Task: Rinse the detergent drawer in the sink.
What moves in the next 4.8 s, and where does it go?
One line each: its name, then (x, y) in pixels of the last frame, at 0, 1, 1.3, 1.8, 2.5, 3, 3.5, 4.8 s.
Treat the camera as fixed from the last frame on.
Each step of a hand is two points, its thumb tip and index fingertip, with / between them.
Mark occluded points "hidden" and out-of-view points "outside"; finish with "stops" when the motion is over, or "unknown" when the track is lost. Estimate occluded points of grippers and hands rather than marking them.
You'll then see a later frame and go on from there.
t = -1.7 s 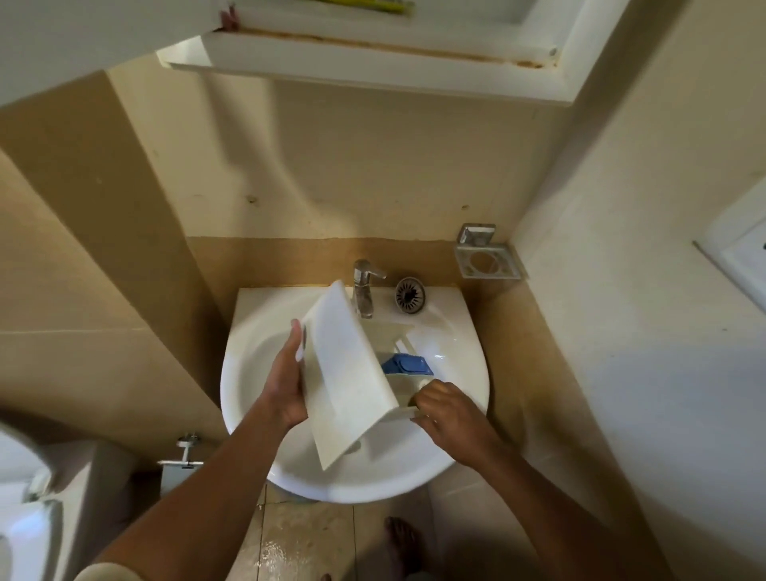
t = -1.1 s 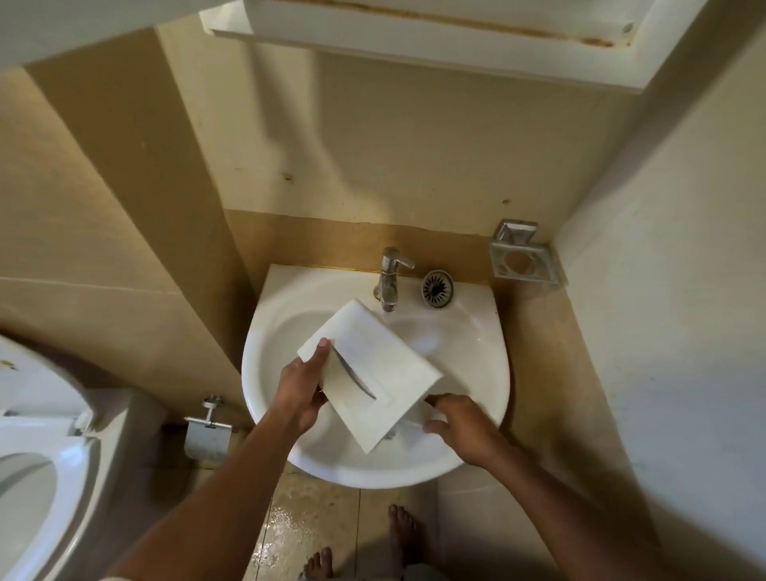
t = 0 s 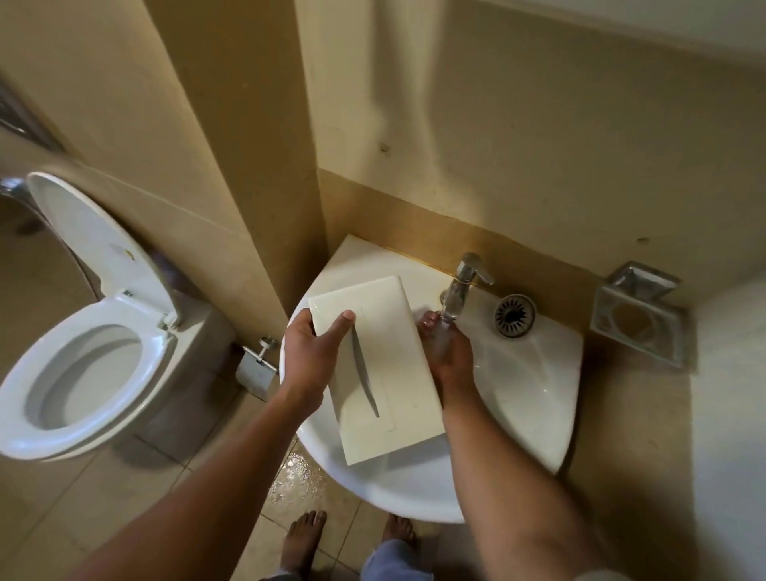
white detergent drawer with blue insert: (381, 370) (430, 355) (419, 360) (386, 371) (386, 370) (411, 359) (429, 376) (447, 404)
left hand: (347, 312)/(341, 307) (362, 307)/(390, 311) (352, 316)/(370, 318) (317, 302)/(343, 310) (321, 300)/(336, 312) (358, 293)/(375, 298) (391, 294)/(390, 305) (394, 381)/(402, 374)
right hand: (428, 327)/(430, 324) (369, 337)/(365, 296) (410, 317)/(434, 287) (487, 357)/(468, 359) (447, 330)/(458, 335) (428, 331)/(420, 333) (441, 359)/(431, 330) (504, 460)/(511, 425)

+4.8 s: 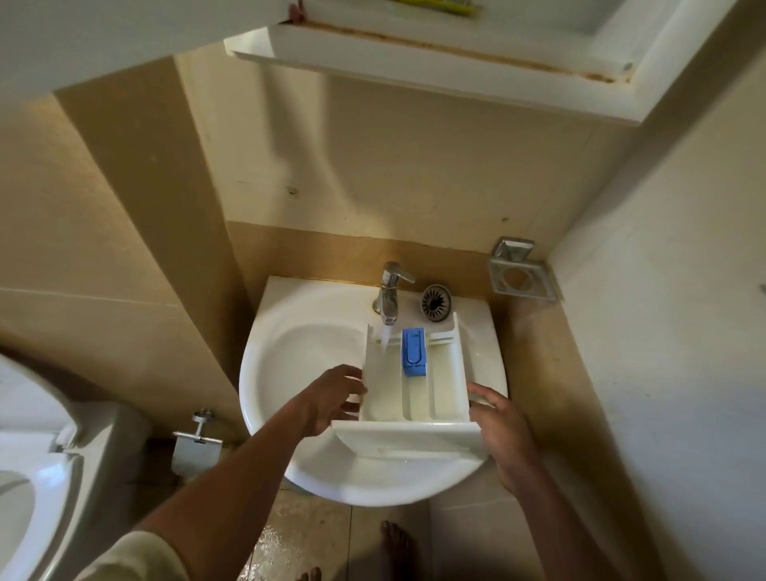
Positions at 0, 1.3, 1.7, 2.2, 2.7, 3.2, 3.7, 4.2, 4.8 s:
white detergent drawer with blue insert: (414, 391) (331, 384) (347, 347) (394, 359) (392, 363) (433, 352) (459, 369) (459, 371) (450, 388)
left hand: (364, 391)/(367, 383) (301, 410)/(300, 392) (325, 382)/(317, 353) (359, 375)/(356, 354) (364, 373)/(371, 363) (366, 380)/(375, 373) unknown
right hand: (472, 413)/(467, 385) (403, 369)/(382, 343) (421, 327)/(399, 302) (455, 376)/(426, 365) (437, 404)/(418, 385) (484, 353)/(487, 317) (514, 378)/(512, 336) (524, 385)/(513, 336) (514, 398)/(501, 364)

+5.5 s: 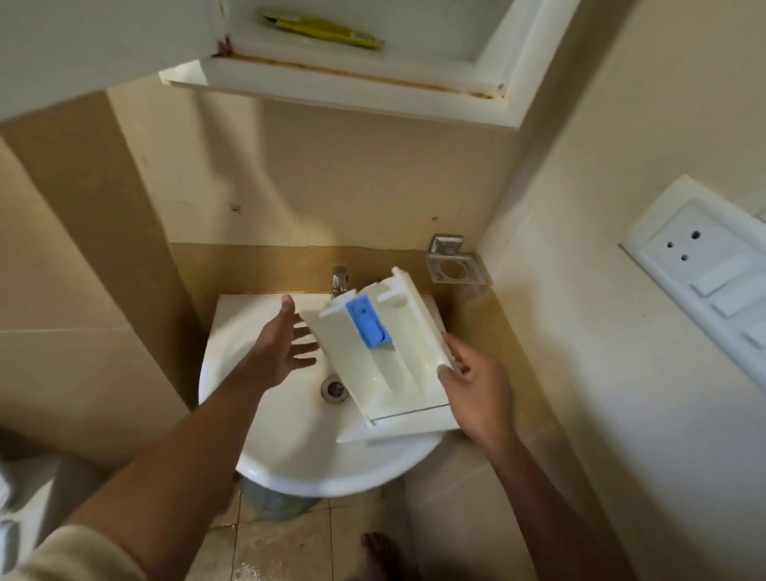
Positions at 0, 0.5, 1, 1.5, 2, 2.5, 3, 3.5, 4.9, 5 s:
white detergent drawer with blue insert: (385, 357) (367, 430) (421, 333) (379, 451) (379, 381) (446, 280) (366, 467) (338, 378) (421, 237) (427, 245)
left hand: (290, 294)/(310, 318) (308, 410)/(321, 430) (356, 308)/(374, 311) (348, 429)/(337, 438) (326, 377)/(330, 369) (343, 285)/(371, 258) (333, 450)/(321, 454) (391, 433)/(348, 415) (320, 227)/(332, 195) (310, 275)/(324, 249)
right hand: (446, 370)/(443, 333) (414, 359)/(409, 382) (526, 260)/(495, 291) (441, 392)/(435, 422) (467, 352)/(447, 377) (611, 276)/(564, 320) (435, 407)/(427, 435) (403, 445)/(391, 426) (518, 247)/(503, 231) (500, 303)/(498, 284)

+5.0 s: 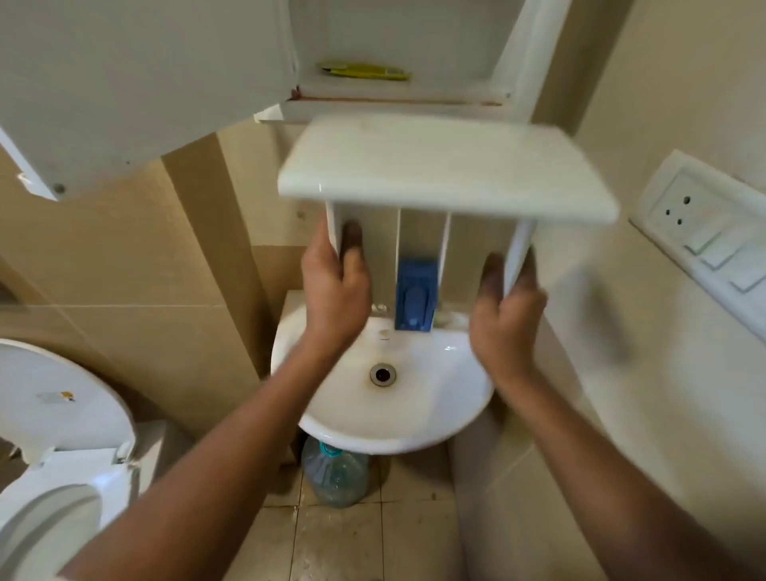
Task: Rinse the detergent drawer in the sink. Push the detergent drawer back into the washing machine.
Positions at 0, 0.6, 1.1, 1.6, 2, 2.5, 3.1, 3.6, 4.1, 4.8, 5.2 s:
white detergent drawer with blue insert: (433, 216) (429, 215) (393, 372) (388, 404) (383, 412) (318, 444) outside outside hidden hidden hidden
left hand: (348, 239)/(357, 219) (350, 212)/(364, 218) (340, 373)/(346, 378) (341, 387)/(342, 390) (335, 399)/(329, 399) (312, 367)/(317, 356) outside unknown
right hand: (495, 259)/(498, 249) (500, 224)/(492, 217) (442, 382)/(439, 385) (434, 417)/(432, 418) (416, 430)/(419, 447) (330, 375)/(330, 333) (220, 562)/(242, 535) outside unknown

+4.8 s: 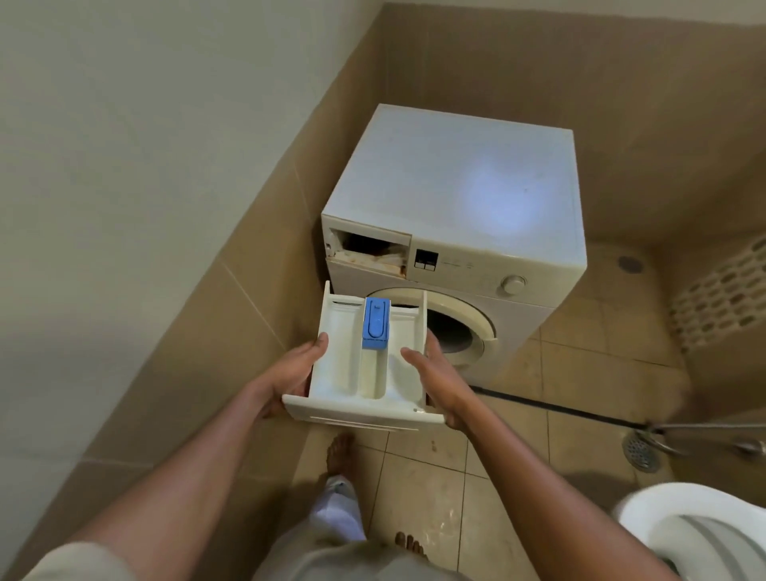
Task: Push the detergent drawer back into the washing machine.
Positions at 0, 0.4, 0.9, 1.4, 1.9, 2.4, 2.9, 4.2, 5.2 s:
white detergent drawer with blue insert: (371, 362) (352, 298) (355, 280) (357, 280) (356, 274) (357, 271) (353, 263) (360, 243) (366, 234)
left hand: (328, 338)/(345, 351) (322, 272)/(334, 292) (327, 258)/(328, 279) (330, 256)/(329, 274) (330, 248)/(336, 267) (323, 237)/(327, 261) (306, 243)/(321, 275) (354, 238)/(351, 249) (362, 219)/(360, 234)
right hand: (404, 350)/(415, 323) (386, 292)/(389, 280) (391, 280)/(391, 266) (392, 280)/(397, 266) (392, 266)/(400, 260) (392, 262)/(394, 272) (380, 273)/(382, 296) (365, 244)/(361, 255) (371, 226)/(367, 245)

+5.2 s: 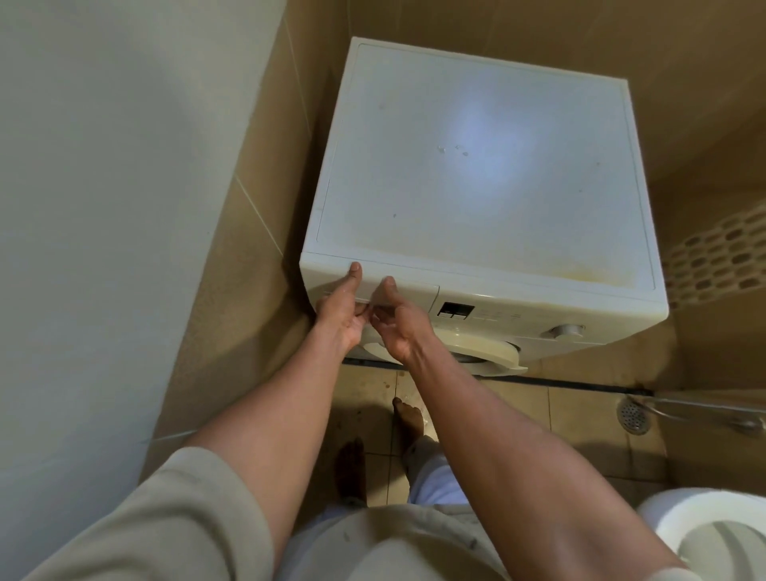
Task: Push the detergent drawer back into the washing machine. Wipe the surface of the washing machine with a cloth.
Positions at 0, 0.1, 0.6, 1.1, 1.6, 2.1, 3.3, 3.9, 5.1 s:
white detergent drawer with blue insert: (372, 285) (373, 283) (367, 303) (362, 342) (370, 296) (371, 287) (364, 329) (371, 283) (369, 302)
left hand: (366, 267)/(360, 278) (364, 268)/(357, 279) (361, 295)/(355, 300) (352, 366)/(349, 363) (362, 283)/(358, 290) (365, 269)/(363, 279) (354, 339)/(349, 339) (364, 270)/(363, 279) (399, 399)/(389, 359)
right hand: (381, 280)/(373, 296) (385, 272)/(378, 291) (385, 301)/(375, 312) (378, 371)/(371, 375) (390, 290)/(377, 301) (389, 277)/(378, 295) (381, 344)/(374, 352) (388, 274)/(375, 295) (419, 391)/(444, 378)

